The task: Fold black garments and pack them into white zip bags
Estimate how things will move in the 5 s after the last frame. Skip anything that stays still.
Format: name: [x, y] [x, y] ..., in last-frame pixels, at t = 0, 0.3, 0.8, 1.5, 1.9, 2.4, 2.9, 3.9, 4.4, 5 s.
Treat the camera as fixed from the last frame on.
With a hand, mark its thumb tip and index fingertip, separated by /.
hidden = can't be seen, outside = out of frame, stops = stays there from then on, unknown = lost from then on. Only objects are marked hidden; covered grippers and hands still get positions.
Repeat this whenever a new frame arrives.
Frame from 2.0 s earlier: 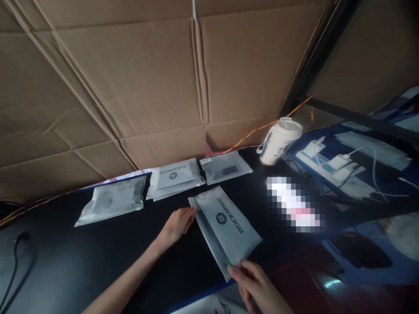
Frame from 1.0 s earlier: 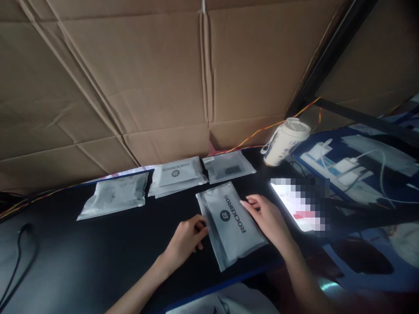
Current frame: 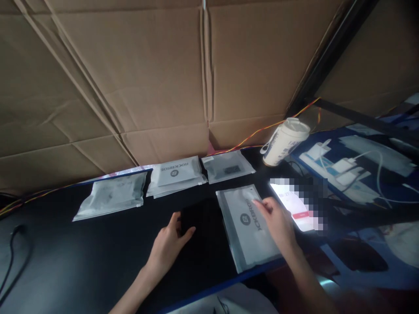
white ROCKBROS zip bag: [249, 227] [250, 223] [246, 223] [260, 226] stops
black garment: [198, 227] [189, 225] [188, 228] [195, 229] [178, 234] [183, 229] [169, 248] [179, 227] [173, 235] [175, 250]
left hand: [192, 227]/[185, 217] [174, 221]/[167, 209] [207, 243]/[197, 224] [173, 228]/[175, 227] [140, 259]/[132, 251] [187, 231]/[190, 223] [105, 254]/[104, 256] [140, 218]/[139, 217] [102, 253]/[110, 237] [123, 313]/[129, 291]
right hand: [256, 202]/[262, 209] [257, 199]/[262, 193] [232, 214]/[235, 194] [233, 217]/[237, 194] [237, 216]/[241, 194] [211, 239]/[202, 231] [221, 231]/[216, 228] [217, 190]/[213, 192] [238, 200]/[232, 206] [255, 276]/[242, 282]

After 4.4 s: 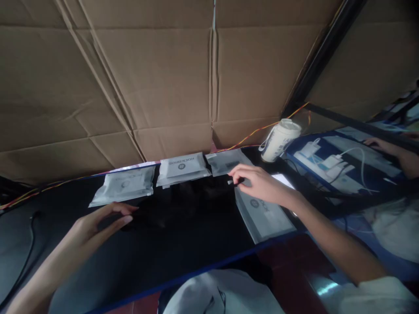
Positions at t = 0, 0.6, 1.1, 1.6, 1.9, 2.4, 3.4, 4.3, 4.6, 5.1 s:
black garment: [187, 209] [186, 227] [187, 227] [187, 227] [187, 227] [187, 227] [187, 227] [189, 234] [189, 216] [182, 215]
left hand: [129, 221]/[131, 213] [142, 277]/[145, 263] [196, 215]/[194, 195] [190, 216]/[185, 196] [190, 217]/[186, 198] [187, 214]/[181, 194] [169, 282]/[181, 257] [131, 282]/[137, 274] [133, 246]/[128, 248] [139, 210]/[136, 220]
right hand: [241, 182]/[236, 187] [256, 247]/[245, 252] [207, 206]/[204, 190] [208, 206]/[208, 189] [205, 202]/[208, 187] [208, 203]/[208, 187] [246, 279]/[229, 241] [250, 247]/[240, 243] [242, 204]/[239, 206] [216, 179]/[218, 182]

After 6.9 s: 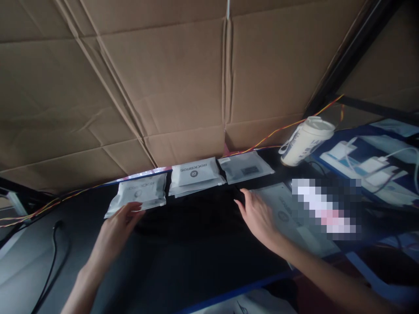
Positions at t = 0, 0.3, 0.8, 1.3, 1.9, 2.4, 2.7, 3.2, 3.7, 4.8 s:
black garment: [193, 222] [201, 223] [201, 222] [201, 222] [193, 224] [189, 225] [198, 215] [219, 211] [220, 212] [216, 210]
left hand: [146, 211]/[144, 207] [197, 218]/[198, 206] [196, 223]/[196, 203] [188, 223]/[190, 207] [142, 226]/[138, 234] [140, 235]/[135, 225] [154, 207]/[150, 197] [216, 212]/[223, 207] [214, 219]/[220, 206] [218, 219]/[218, 206]
right hand: [239, 200]/[242, 191] [220, 208]/[217, 201] [219, 212]/[218, 197] [219, 213]/[218, 196] [220, 213]/[219, 197] [202, 220]/[202, 205] [204, 217]/[201, 204] [229, 206]/[229, 200] [226, 206]/[235, 211] [247, 214]/[251, 222]

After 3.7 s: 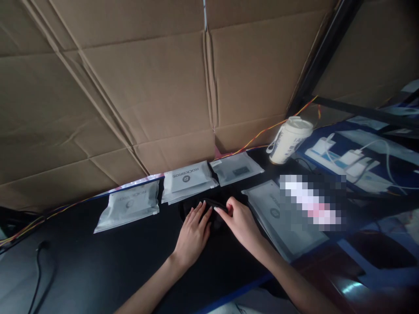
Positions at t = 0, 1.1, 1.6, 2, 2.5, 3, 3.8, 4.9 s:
white ROCKBROS zip bag: [283, 218] [283, 218] [283, 218] [283, 218] [283, 218] [283, 218] [283, 218] [248, 219]
black garment: [213, 215] [209, 214] [192, 223] [195, 227] [204, 230] [207, 225] [214, 232] [237, 240]
left hand: [208, 223]/[213, 209] [212, 223]/[212, 209] [182, 208]/[193, 205] [189, 209]/[187, 199] [191, 216]/[201, 212] [200, 221]/[203, 208] [202, 236]/[217, 217] [227, 253]/[249, 242]
right hand: [219, 209]/[228, 213] [239, 215]/[245, 223] [206, 245]/[197, 238] [194, 246]/[187, 242] [215, 233]/[217, 228] [204, 230]/[212, 226] [228, 238]/[212, 238] [246, 225]/[238, 231]

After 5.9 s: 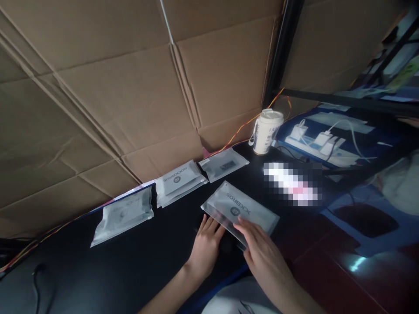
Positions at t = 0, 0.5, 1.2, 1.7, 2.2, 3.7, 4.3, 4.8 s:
white ROCKBROS zip bag: [240, 214] [242, 215] [242, 219] [245, 225] [251, 219] [235, 239] [113, 206] [118, 209]
left hand: [216, 234]/[231, 220] [229, 236]/[241, 232] [202, 221]/[202, 215] [209, 198]/[208, 202] [224, 208]/[223, 217] [227, 234]/[227, 230] [120, 217]/[119, 214] unknown
right hand: [255, 245]/[234, 226] [218, 218]/[213, 223] [218, 210]/[215, 210] [211, 195]/[211, 197] [216, 190]/[217, 194] [226, 232]/[217, 219] [251, 211]/[247, 206] [245, 214]/[242, 213]

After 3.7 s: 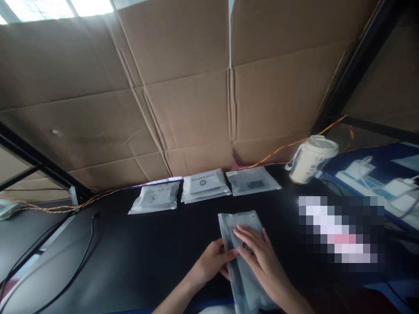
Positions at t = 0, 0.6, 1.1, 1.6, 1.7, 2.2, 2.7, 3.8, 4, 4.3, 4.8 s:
white ROCKBROS zip bag: [249, 259] [155, 187] [156, 191] stops
white ROCKBROS zip bag: [204, 183] [204, 183] [204, 183] [204, 183] [204, 183] [204, 182] [223, 199] [248, 232] [247, 233] [245, 235] [242, 238]
left hand: [241, 251]/[241, 247] [155, 197]/[155, 195] unknown
right hand: [240, 248]/[233, 232] [273, 238]/[270, 232] [265, 239]/[261, 237] [266, 240]/[261, 237] [268, 241]/[263, 238] [281, 254]/[273, 249] [276, 233]/[262, 249] [286, 263]/[298, 295] [279, 269]/[289, 300] [256, 282]/[263, 308] [244, 212]/[248, 214]

